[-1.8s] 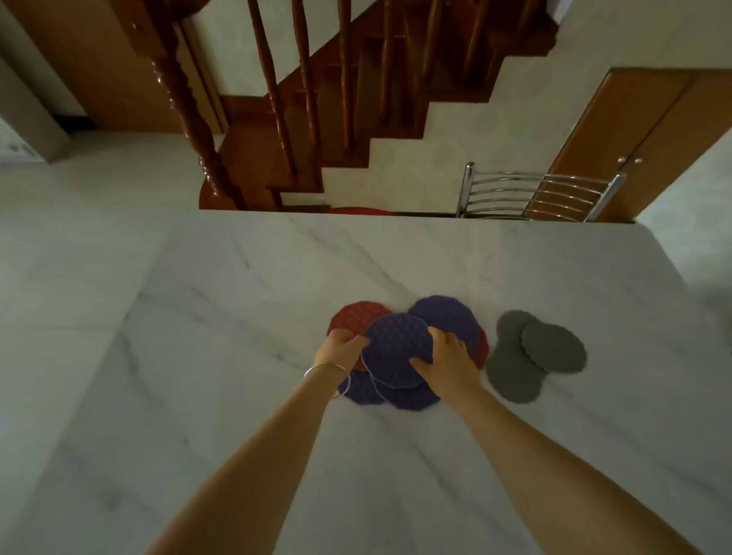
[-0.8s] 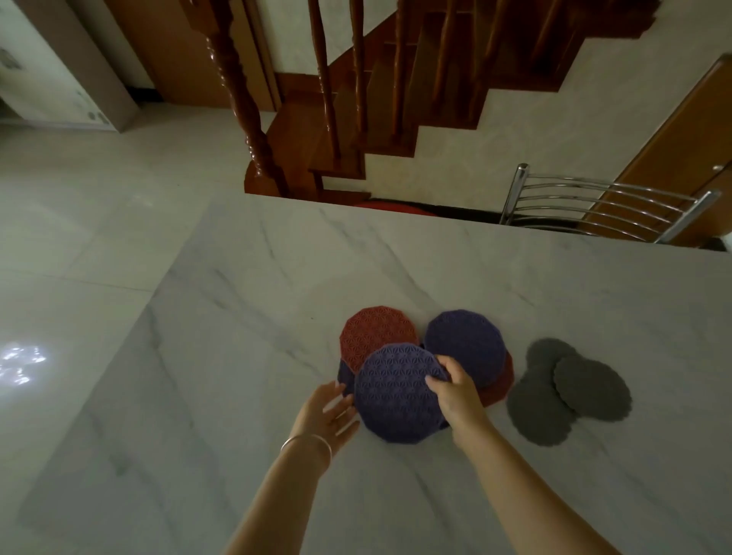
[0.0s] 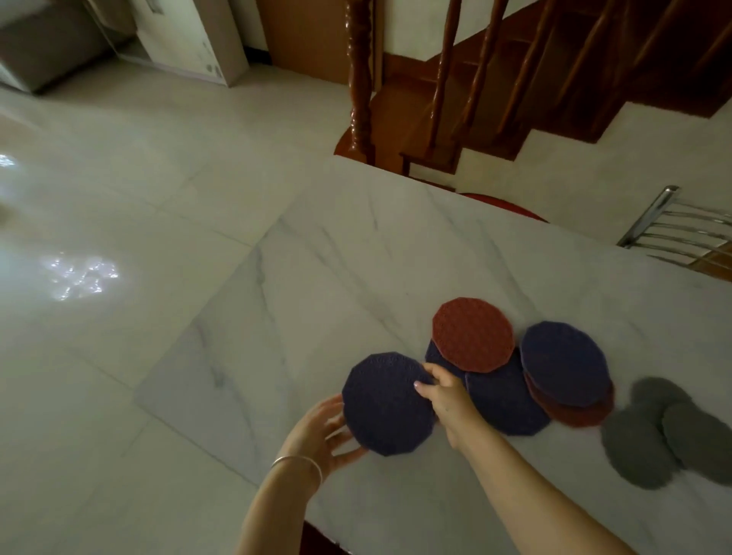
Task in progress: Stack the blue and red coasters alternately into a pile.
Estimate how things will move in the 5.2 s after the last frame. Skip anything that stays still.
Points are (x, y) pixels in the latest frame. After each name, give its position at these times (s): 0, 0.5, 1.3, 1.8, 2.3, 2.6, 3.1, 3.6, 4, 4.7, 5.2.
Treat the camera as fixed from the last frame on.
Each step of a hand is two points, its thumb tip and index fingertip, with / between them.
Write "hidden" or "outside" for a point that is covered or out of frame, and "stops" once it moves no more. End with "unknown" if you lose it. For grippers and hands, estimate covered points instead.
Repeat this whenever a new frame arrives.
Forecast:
blue coaster: (389, 403) (370, 395) (375, 390) (354, 418) hidden hidden hidden hidden hidden hidden hidden
red coaster: (472, 334) (466, 324) (435, 323) (377, 379) (377, 389) (378, 390) (376, 393) (339, 388) (335, 397) (368, 429) (371, 431)
blue coaster: (507, 396) (507, 396) (507, 396) (507, 396) (507, 396) (504, 380) (437, 356) (380, 387) stops
blue coaster: (441, 359) (441, 359) (441, 359) (441, 359) (441, 359) (441, 359) (441, 359) (441, 359) (441, 359) (441, 359) (466, 362)
left hand: (350, 413)/(355, 402) (334, 422)/(336, 393) (339, 419)/(340, 387) (344, 416)/(341, 386) (347, 417)/(341, 388) (347, 417)/(340, 389) (347, 420)/(341, 392) (343, 417)/(339, 390) (343, 416)/(342, 388) (346, 412)/(341, 387) (347, 411)/(341, 386)
right hand: (415, 385)/(409, 370) (449, 352)/(464, 317) (434, 354)/(426, 328) (371, 437)/(356, 405) (418, 401)/(419, 371) (482, 414)/(496, 382) (440, 395)/(445, 368) (371, 448)/(365, 412) (356, 453)/(352, 414) (406, 400)/(405, 370) (467, 426)/(468, 387)

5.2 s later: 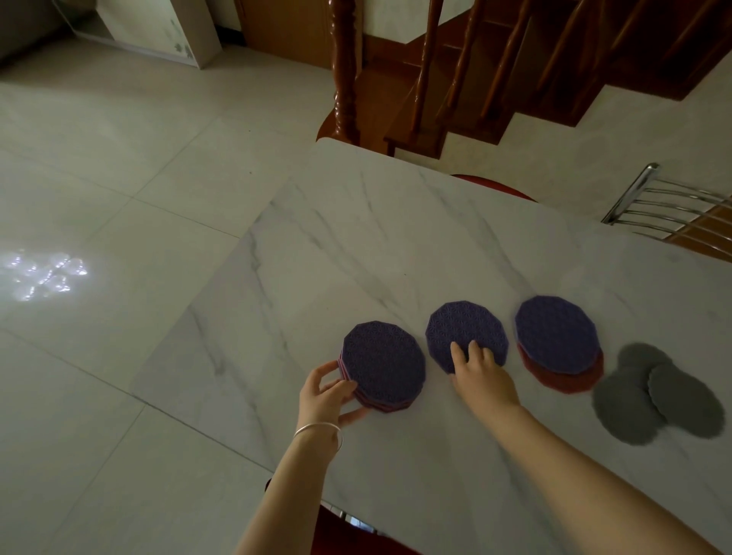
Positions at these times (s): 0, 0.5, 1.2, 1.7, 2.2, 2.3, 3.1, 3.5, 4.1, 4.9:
blue coaster: (383, 362) (384, 361) (347, 354) hidden hidden hidden hidden hidden hidden hidden
blue coaster: (467, 336) (446, 320) (388, 363) (394, 368) (407, 363) (407, 363) (406, 368) (409, 369) (410, 371) (379, 356)
blue coaster: (557, 334) (557, 334) (557, 334) (557, 334) (556, 329) (558, 329) (553, 324) (554, 324) (459, 315) (402, 357)
left hand: (354, 389)/(346, 366) (354, 392)/(346, 368) (352, 390)/(347, 368) (359, 386)/(347, 364) (356, 384)/(346, 364) (357, 383)/(346, 362) (360, 383)/(350, 360) (362, 382)/(353, 360) (364, 383)/(354, 360) (373, 371)/(356, 353)
right hand: (469, 398)/(468, 361) (441, 361)/(443, 334) (383, 411)/(369, 377) (458, 377)/(461, 343) (534, 356)/(554, 328) (533, 351)/(551, 324) (521, 350)/(550, 331) (528, 345)/(547, 335) (462, 355)/(457, 320) (408, 395)/(392, 360)

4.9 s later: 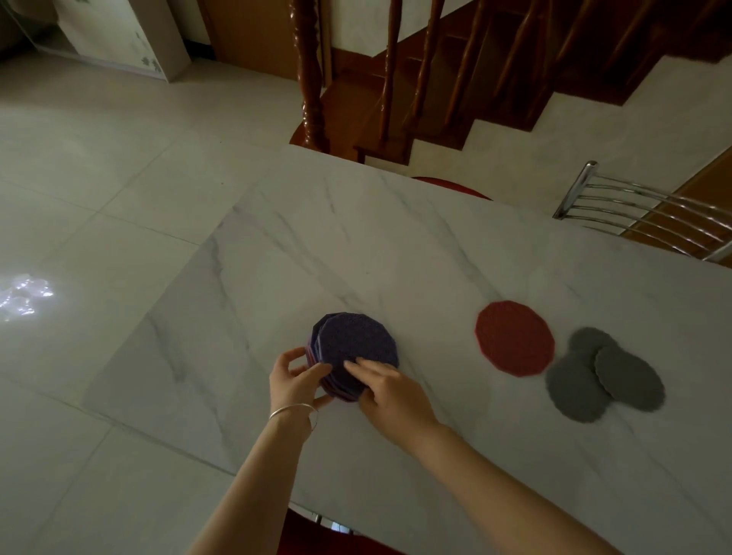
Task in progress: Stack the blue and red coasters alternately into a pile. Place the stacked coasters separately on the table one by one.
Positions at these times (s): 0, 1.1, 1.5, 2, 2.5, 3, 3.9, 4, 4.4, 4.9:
blue coaster: (357, 350) (360, 353) (338, 356) (321, 345) (326, 341) (473, 326) outside outside outside outside
red coaster: (515, 338) (500, 322) (377, 336) (362, 349) (368, 355) (554, 366) outside outside outside outside
left hand: (330, 366)/(314, 350) (329, 369)/(315, 352) (330, 370)/(314, 352) (333, 364)/(320, 350) (344, 367)/(323, 347) (464, 360)/(457, 335) outside outside outside outside
right hand: (364, 387)/(348, 354) (489, 344)/(483, 323) (382, 389)/(374, 347) (352, 389)/(345, 350) (391, 375)/(389, 347) (559, 376)/(569, 360) outside outside outside outside

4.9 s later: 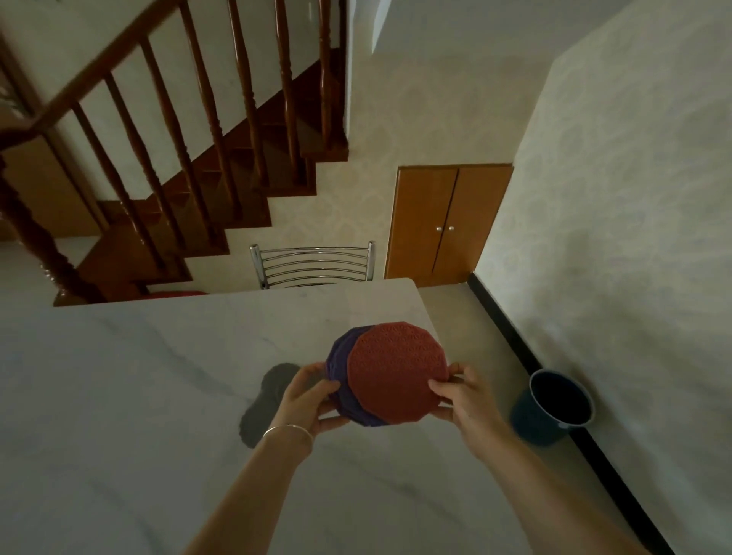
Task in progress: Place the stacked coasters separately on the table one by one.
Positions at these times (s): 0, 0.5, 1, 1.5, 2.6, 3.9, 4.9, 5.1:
blue coaster: hidden hidden hidden hidden hidden (104, 553) outside outside
blue coaster: (341, 372) (361, 402) (369, 401) (336, 416) (351, 410) (300, 524) (318, 529) (318, 529)
red coaster: (397, 372) (405, 378) (409, 369) (414, 385) stops
left hand: (339, 384)/(335, 374) (368, 398)/(358, 387) (364, 400)/(354, 389) (320, 429)/(315, 416) (318, 433)/(308, 420) outside outside outside
right hand: (427, 383)/(438, 373) (439, 379)/(445, 358) (438, 373)/(434, 351) (441, 393)/(436, 373) (381, 403)/(389, 389) (320, 545)/(331, 534) outside/(186, 540) outside/(165, 540)

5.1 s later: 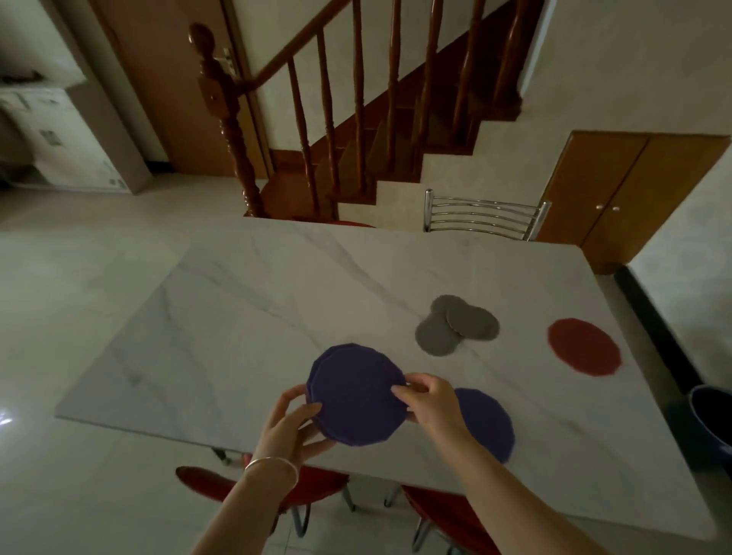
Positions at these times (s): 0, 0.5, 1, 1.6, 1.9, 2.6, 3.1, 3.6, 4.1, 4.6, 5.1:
red coaster: hidden hidden hidden hidden hidden hidden hidden hidden hidden (117, 225) (186, 210)
blue coaster: hidden (243, 331) (183, 327) (142, 349) (153, 355) (162, 364) (163, 337) (115, 305) (95, 280) (170, 241) (226, 242)
blue coaster: (358, 394) (278, 365) (227, 357) (247, 391) (253, 387) stops
left hand: (326, 410)/(321, 391) (226, 361)/(229, 351) (154, 336)/(153, 329) (99, 359)/(99, 350) (111, 364)/(111, 355) (121, 373)/(122, 363) (119, 343)/(126, 337) (67, 304)/(81, 300) (47, 270)/(53, 264) (112, 223)/(120, 216) (181, 207)/(190, 202)
right hand: (393, 386)/(400, 380) (303, 365)/(312, 366) (247, 371)/(252, 361) (261, 405)/(269, 394) (268, 399)/(277, 390) (283, 379)/(278, 387) (225, 335)/(227, 341) (132, 305)/(145, 302) (98, 288)/(102, 285) (158, 246)/(163, 246) (193, 241)/(202, 242)

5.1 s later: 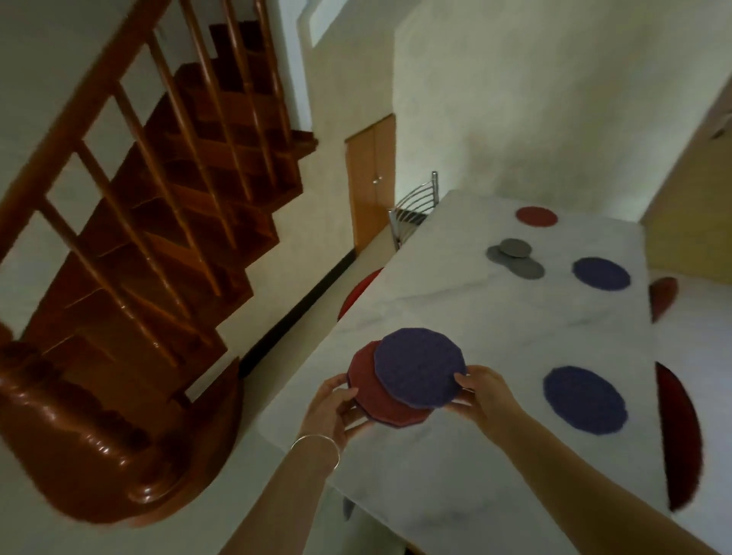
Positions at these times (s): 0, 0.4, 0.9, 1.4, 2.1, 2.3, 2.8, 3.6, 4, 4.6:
blue coaster: hidden hidden hidden hidden hidden hidden hidden (397, 257) (400, 280) (387, 292)
red coaster: (372, 389) (407, 379) (369, 374) (355, 387) (337, 377) (329, 348) (324, 277) (410, 266) (411, 283) (387, 304)
blue coaster: (420, 367) (471, 395) (467, 426) (445, 467) stops
left hand: (358, 399)/(356, 380) (389, 378)/(395, 362) (339, 378)/(343, 363) (323, 390)/(327, 374) (307, 378)/(313, 364) (302, 344)/(310, 335) (310, 274)/(320, 268) (400, 254)/(407, 253) (413, 271)/(421, 274) (397, 289)/(406, 290)
right hand: (454, 380)/(450, 374) (492, 431)/(499, 423) (478, 468)/(493, 456) (467, 501)/(477, 498) (407, 494)/(430, 496) (370, 420)/(392, 393) (303, 296)/(326, 286) (391, 285)/(401, 272) (386, 297)/(396, 284) (352, 316)/(372, 300)

